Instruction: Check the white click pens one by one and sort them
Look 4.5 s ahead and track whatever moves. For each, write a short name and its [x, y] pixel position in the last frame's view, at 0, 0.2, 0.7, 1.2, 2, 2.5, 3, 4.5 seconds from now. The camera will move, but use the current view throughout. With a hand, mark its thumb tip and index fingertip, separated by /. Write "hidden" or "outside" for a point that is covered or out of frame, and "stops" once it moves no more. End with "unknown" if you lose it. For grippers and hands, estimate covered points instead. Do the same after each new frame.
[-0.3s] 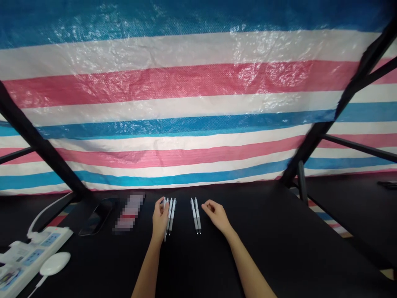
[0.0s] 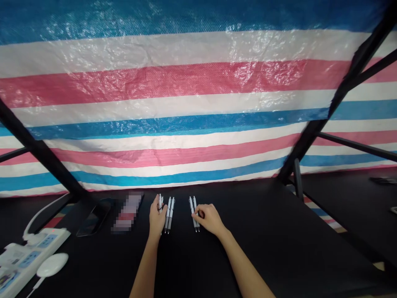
white click pen with grey grip: [193, 214] [193, 214] [191, 213] [192, 206] [193, 208] [194, 207] stops
left hand: [165, 204]/[159, 194] [164, 208]/[163, 194] [169, 208]/[170, 197] [180, 205]/[184, 200] [181, 206]/[183, 210] [180, 206]/[182, 210] [179, 205]/[181, 210] [177, 206]/[181, 206]
right hand: [193, 214]/[196, 217] [193, 216]/[197, 219] [191, 218]/[195, 220] [199, 203]/[197, 208] [199, 204]/[198, 213] [204, 200]/[199, 201] [199, 203]/[195, 206] [204, 201]/[200, 203]

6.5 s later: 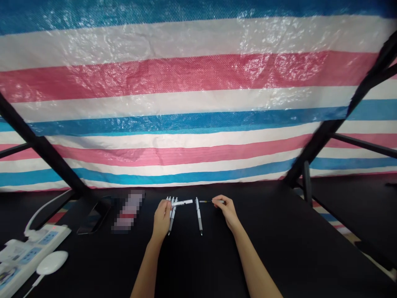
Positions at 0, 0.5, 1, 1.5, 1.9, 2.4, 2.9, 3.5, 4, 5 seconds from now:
white click pen with grey grip: [185, 202] [188, 205] [190, 206] [192, 208] [195, 207] [195, 208] [194, 207] stops
left hand: [169, 202]/[172, 210] [172, 203]/[175, 210] [173, 204]/[176, 209] [175, 204]/[178, 210] [177, 207]/[180, 207] [177, 206]/[179, 209] stops
right hand: [212, 199]/[213, 201] [210, 202]/[210, 203] [199, 207]/[198, 205] [200, 207]/[199, 207] [203, 204]/[202, 210] [203, 204]/[201, 208] [205, 203]/[206, 210] [204, 207]/[204, 200] [205, 205]/[205, 203] [208, 199]/[213, 215]

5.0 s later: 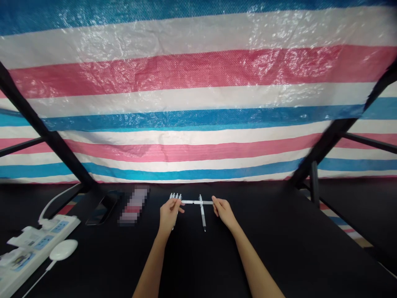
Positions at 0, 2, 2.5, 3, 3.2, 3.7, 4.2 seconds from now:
white click pen with grey grip: [197, 202] [185, 217] [182, 214] [184, 218] stops
left hand: [182, 199]/[182, 203] [186, 201]/[181, 193] [183, 200]/[179, 189] [186, 202]/[182, 193] stops
right hand: [212, 195]/[216, 212] [262, 192]/[252, 189] [211, 193]/[209, 200] stops

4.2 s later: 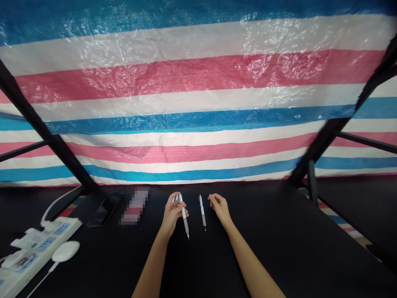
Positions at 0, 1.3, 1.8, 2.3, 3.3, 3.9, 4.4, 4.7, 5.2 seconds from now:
white click pen with grey grip: [184, 217] [179, 210] [175, 214] [180, 218] stops
white click pen with grey grip: [203, 213] [203, 213] [203, 213] [206, 208] [201, 205] stops
left hand: [186, 202]/[181, 193] [179, 206]/[181, 199] [176, 205]/[174, 200] [181, 206]/[179, 202] [186, 204]/[190, 205] [185, 202]/[188, 199] stops
right hand: [209, 194]/[209, 201] [209, 195]/[208, 202] [200, 209]/[201, 205] [207, 207]/[202, 201] [208, 196]/[216, 211] [212, 195]/[218, 209] stops

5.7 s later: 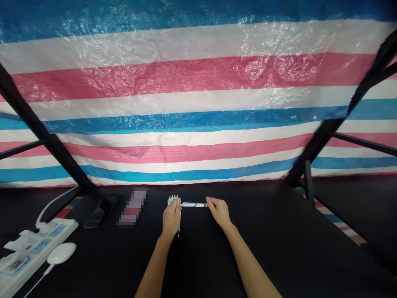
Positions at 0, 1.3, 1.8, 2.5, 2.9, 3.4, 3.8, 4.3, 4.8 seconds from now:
white click pen with grey grip: [197, 204] [189, 200] [191, 201] [195, 203] [196, 203] [197, 203] [199, 201] stops
left hand: [179, 200]/[181, 210] [170, 196]/[171, 209] [173, 197]/[174, 210] [177, 198]/[178, 211] [177, 198]/[179, 210] [182, 200]/[183, 205] [181, 199]/[182, 198] [183, 199]/[182, 210] [184, 201]/[185, 200]
right hand: [207, 197]/[213, 211] [215, 194]/[214, 196] [211, 197]/[210, 199] [203, 200]/[201, 201] [204, 198]/[201, 201] [202, 203]/[201, 200] [205, 199]/[204, 202] stops

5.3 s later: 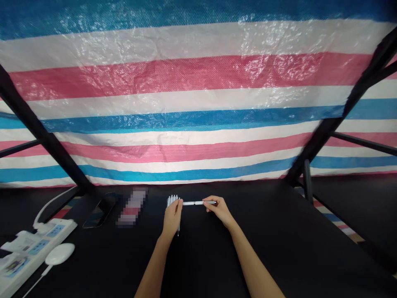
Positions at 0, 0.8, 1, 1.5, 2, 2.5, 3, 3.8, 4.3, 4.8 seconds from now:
white click pen with grey grip: [198, 203] [199, 201] [198, 202] [198, 204] [200, 205] [188, 203] [186, 212] [180, 217] [185, 217] [185, 220]
left hand: [183, 199]/[180, 211] [183, 201]/[184, 211] [182, 199]/[180, 213] [182, 200]/[182, 210] [185, 203]/[187, 211] [184, 198]/[178, 190] [184, 199]/[175, 186] [179, 197]/[176, 190] [187, 200]/[176, 187] [188, 201]/[184, 193]
right hand: [203, 202]/[202, 202] [205, 198]/[207, 204] [203, 202]/[205, 201] [205, 198]/[209, 211] [206, 198]/[217, 211] [194, 207]/[195, 218] [196, 206]/[194, 215] [237, 190]/[234, 197] stops

